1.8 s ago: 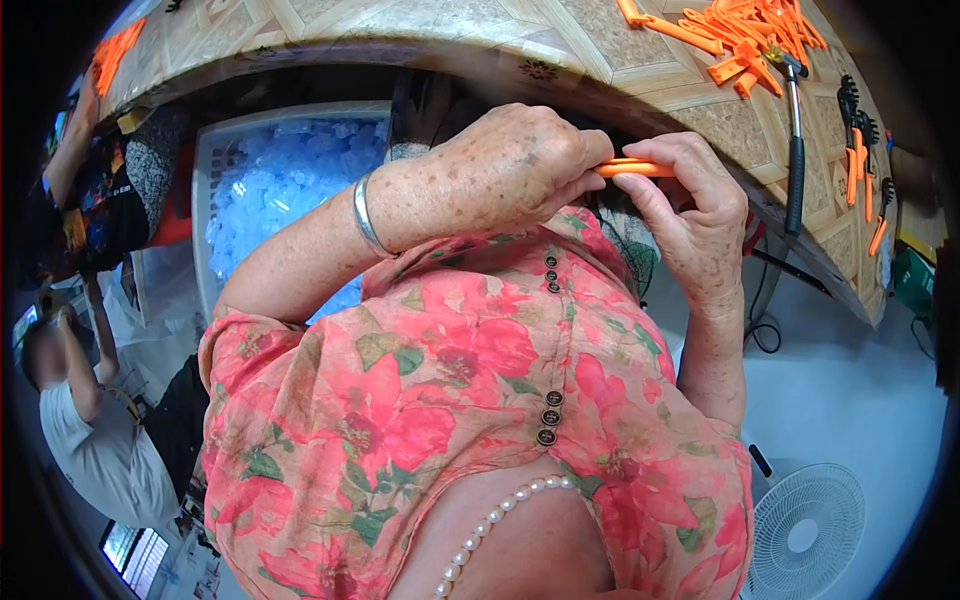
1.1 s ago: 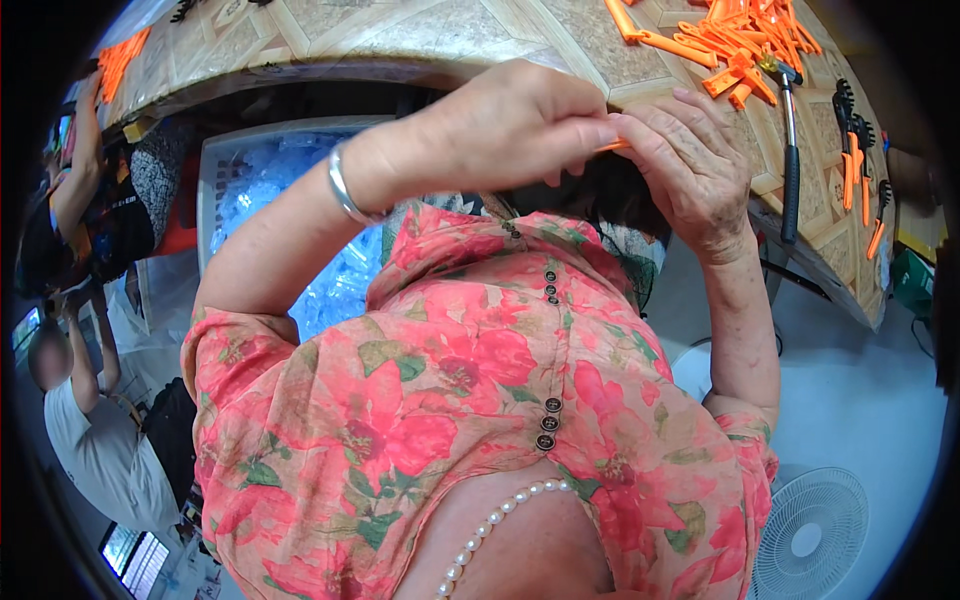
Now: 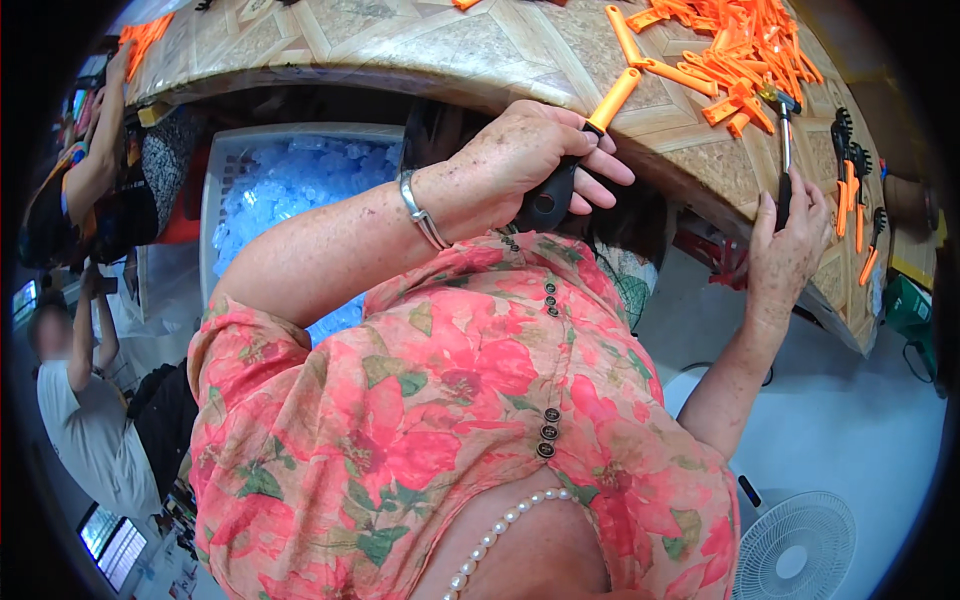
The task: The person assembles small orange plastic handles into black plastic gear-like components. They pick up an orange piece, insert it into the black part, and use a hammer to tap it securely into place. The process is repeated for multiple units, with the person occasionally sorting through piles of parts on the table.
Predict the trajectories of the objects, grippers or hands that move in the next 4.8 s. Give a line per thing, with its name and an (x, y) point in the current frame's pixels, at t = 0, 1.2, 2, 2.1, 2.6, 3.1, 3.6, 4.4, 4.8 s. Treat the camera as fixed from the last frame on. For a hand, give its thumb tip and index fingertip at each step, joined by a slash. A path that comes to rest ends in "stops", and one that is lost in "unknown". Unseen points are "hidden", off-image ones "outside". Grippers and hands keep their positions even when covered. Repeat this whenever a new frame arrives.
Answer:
black pasta server with orange handle: (588, 135) (592, 118) (594, 121) (592, 120) (594, 120) (572, 137) (557, 123) (556, 113) (570, 112)
small hammer with black grip and yellow tip: (785, 165) (668, 178) (668, 178) (659, 178) (687, 164) (696, 180) (672, 164) (646, 156) (712, 149)
left hand: (595, 134)/(609, 150) (598, 124)/(615, 146) (599, 125)/(615, 145) (599, 125)/(615, 145) (596, 123)/(612, 144) (566, 130)/(611, 145) (556, 122)/(567, 145) (556, 109)/(569, 131) (565, 115)/(585, 136)
right hand: (779, 193)/(798, 160) (688, 231)/(694, 173) (676, 228)/(684, 173) (674, 230)/(680, 176) (692, 223)/(703, 173) (688, 233)/(698, 191) (673, 219)/(681, 167) (661, 202)/(663, 149) (714, 198)/(723, 151)

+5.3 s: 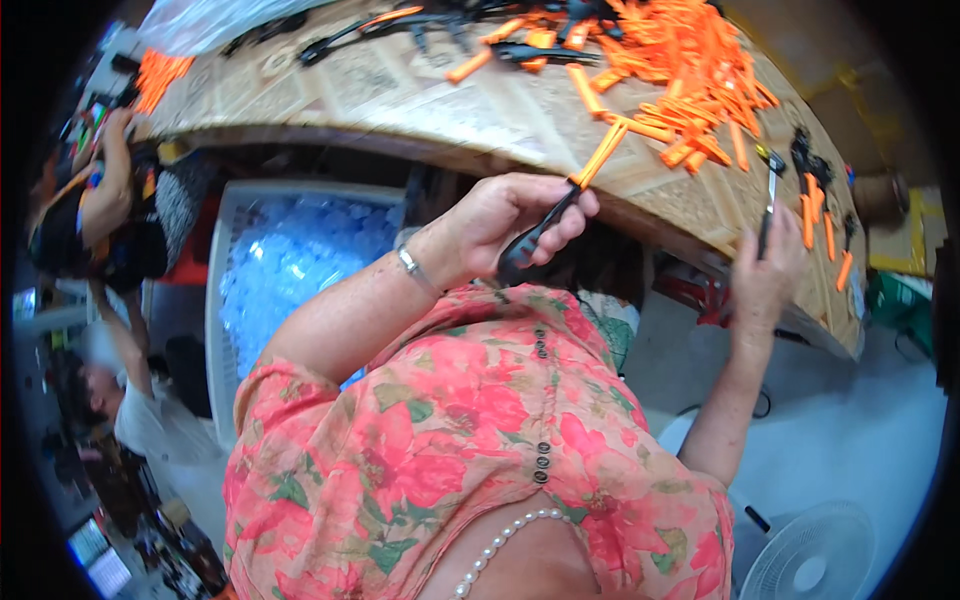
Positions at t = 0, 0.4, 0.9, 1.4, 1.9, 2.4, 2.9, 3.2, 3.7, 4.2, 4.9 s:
black pasta server with orange handle: (574, 189) (634, 248) (801, 187) stops
orange plastic handle half: hidden hidden (694, 140) (659, 128) (571, 187) (547, 167) (496, 163) (503, 161) (626, 190) (680, 208) (650, 205)
black pasta server head: (537, 54) (537, 54) (537, 54) (537, 54) (537, 54) (537, 54) (536, 58) (571, 81) (580, 109) (610, 128) (577, 136)
left hand: (564, 183)/(588, 210) (587, 215)/(613, 284) (545, 185)/(595, 241) (541, 188)/(578, 224) (555, 193)/(582, 204) (538, 172)/(567, 175) (491, 156)/(523, 159) (494, 153)/(527, 150) (607, 196)/(627, 191) (592, 125)/(615, 118) (561, 178)/(570, 173)
right hand: (749, 232)/(769, 196) (676, 261)/(677, 234) (747, 178)/(760, 154) (649, 154)/(655, 140) (576, 191)/(575, 160) (565, 173)/(559, 159) (569, 75)/(565, 54) (599, 103)/(607, 88) (624, 198)/(629, 177) (690, 197)/(678, 179) (632, 202)/(634, 191)

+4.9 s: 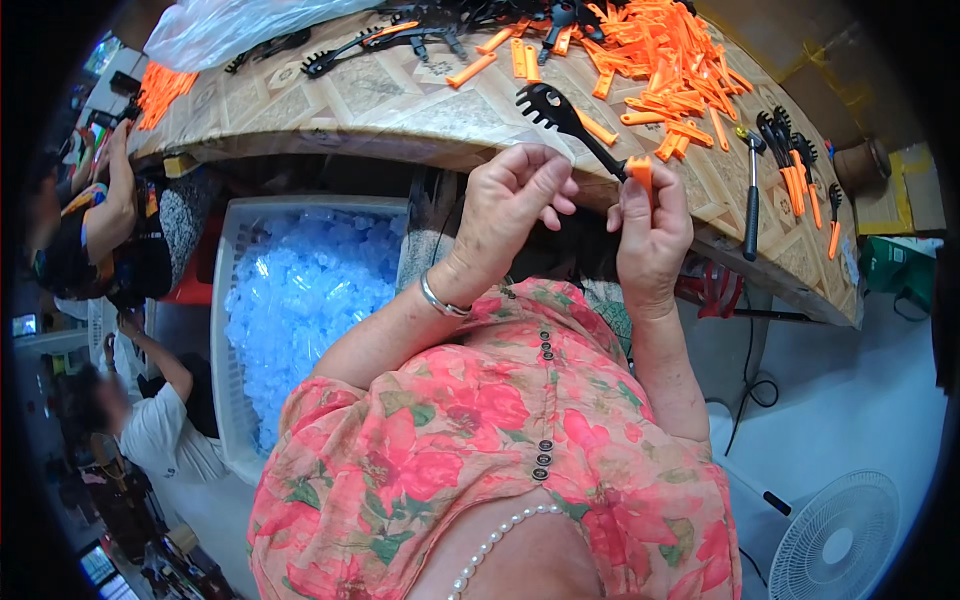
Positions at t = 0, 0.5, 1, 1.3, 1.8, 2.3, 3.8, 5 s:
orange plastic handle half: (642, 186) (575, 208) (585, 207) (590, 212) (601, 218) (584, 212) (589, 228) (565, 203)
black pasta server head: (571, 124) (502, 148) (504, 157) (513, 157) (531, 162) (522, 161) (518, 170) (491, 174)
left hand: (561, 162)/(567, 160) (538, 170)/(553, 165) (544, 182)/(558, 174) (551, 186)/(565, 178) (573, 204)/(584, 193) (564, 208)/(573, 191) (563, 216)/(571, 186) (523, 186)/(536, 178)
right hand: (625, 182)/(626, 173) (581, 197)/(581, 180) (571, 198)/(577, 185) (574, 203)/(579, 187) (583, 209)/(593, 195) (577, 210)/(584, 197) (568, 218)/(570, 204) (600, 193)/(606, 163)

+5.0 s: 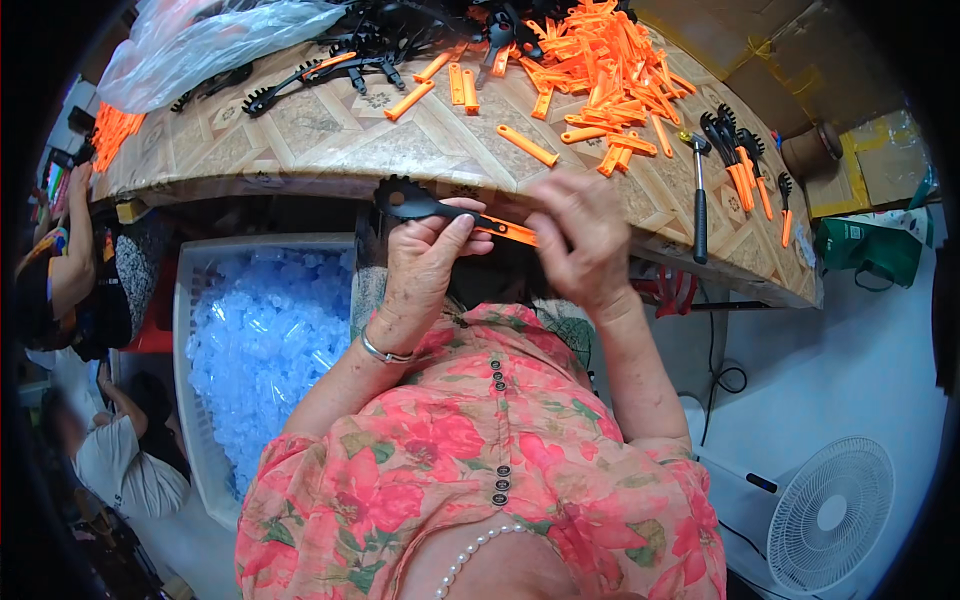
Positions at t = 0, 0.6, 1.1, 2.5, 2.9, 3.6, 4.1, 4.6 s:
right hand: (546, 215)/(549, 185) (640, 149)/(639, 141) (574, 78)/(572, 56) (615, 67)/(620, 63) (651, 80)/(650, 69) (620, 51)/(643, 40) (592, 85)/(594, 69) (599, 51)/(603, 43)

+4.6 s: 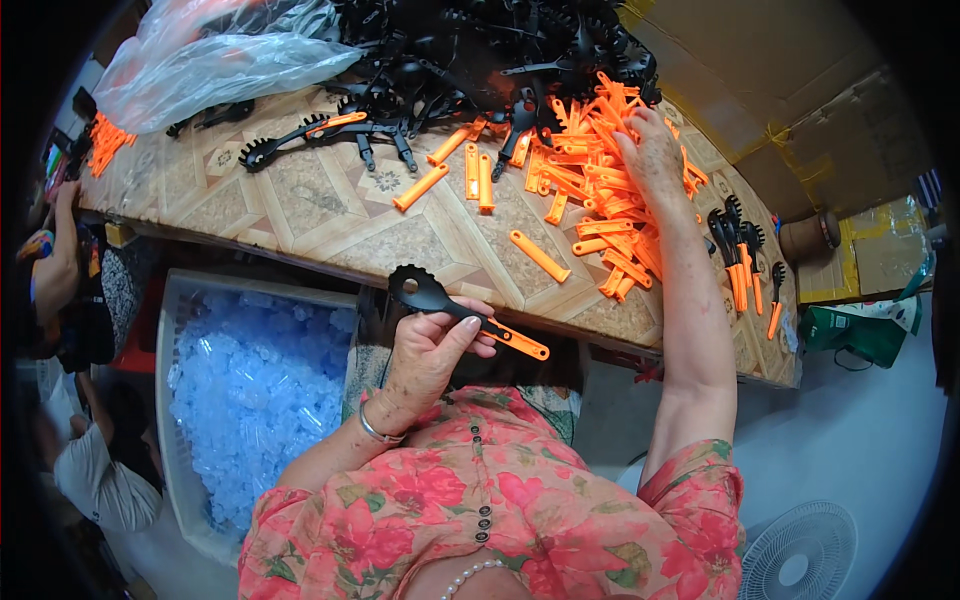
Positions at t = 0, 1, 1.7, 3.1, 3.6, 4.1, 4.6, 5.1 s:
orange plastic handle half: (518, 340) (518, 344) (519, 344) (517, 340) (537, 354) (518, 354) (515, 356) (515, 344)
black pasta server head: (446, 303) (445, 304) (447, 303) (435, 302) (461, 309) (439, 313) (432, 319) (432, 310)
orange plastic handle half: (486, 183) (486, 183) (486, 183) (486, 183) (486, 183) (491, 164) (495, 167) (557, 313)
left hand: (475, 320)/(488, 312) (475, 321)/(489, 317) (474, 320)/(488, 315) (467, 322)/(481, 312) (490, 330)/(505, 320) (470, 332)/(484, 322) (462, 335)/(478, 325) (465, 325)/(481, 315)
right hand: (621, 134)/(626, 125) (676, 165)/(692, 159) (677, 133)/(655, 128) (586, 157)/(599, 134) (500, 189)/(512, 157) (494, 171)/(482, 149) (507, 170)/(510, 164) (572, 315)/(560, 295)

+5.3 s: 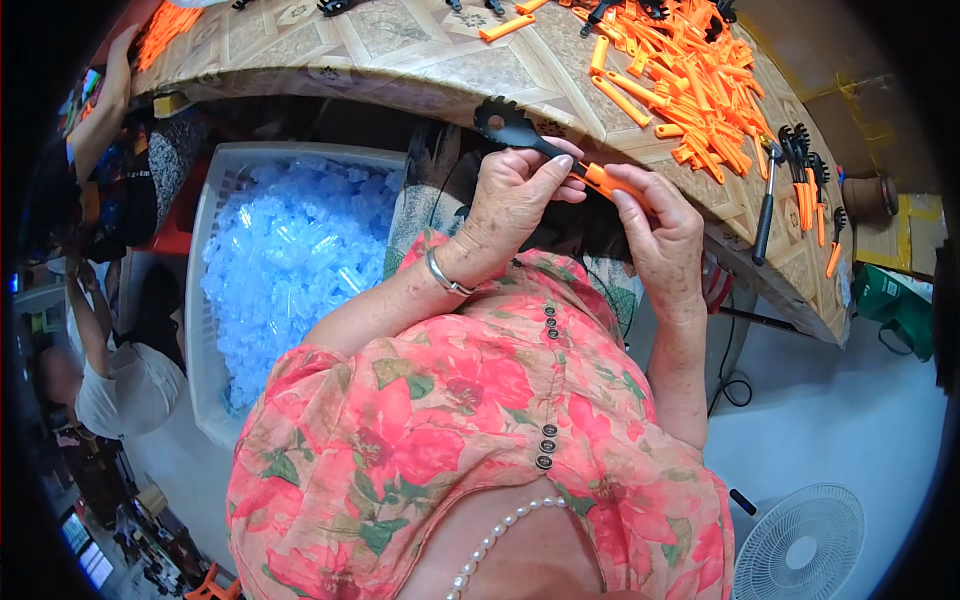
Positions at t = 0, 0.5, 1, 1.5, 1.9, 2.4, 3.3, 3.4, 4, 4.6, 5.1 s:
small hammer with black grip and yellow tip: (768, 195) (768, 195) (768, 195) (768, 195) (768, 195) (768, 195) (768, 195) (768, 195) (769, 195) (675, 172) (616, 161)
black pasta server head: (534, 139) (541, 140) (542, 145) (537, 151) (532, 156) (540, 160) (536, 163) (533, 159) (477, 125) stops
orange plastic handle half: (617, 186) (608, 187) (606, 189) (620, 202) (620, 201) (618, 207) (622, 199) (618, 192) (561, 120) stops
left hand: (566, 158)/(578, 155) (573, 161)/(585, 156) (584, 178)/(590, 163) (591, 189)/(597, 166) (591, 196)/(595, 171) (594, 200)/(598, 171) (593, 192)/(596, 169) (590, 187)/(594, 164) (524, 121)/(521, 108) (529, 114)/(526, 106) (532, 113)/(530, 108)
right hand: (622, 192)/(617, 169) (610, 195)/(614, 173) (602, 199)/(608, 176) (611, 200)/(616, 188) (609, 195)/(606, 188) (604, 209)/(605, 208) (607, 201)/(610, 199) (605, 195)/(606, 193) (756, 199)/(774, 187) (682, 214)/(683, 177) (623, 205)/(619, 165)

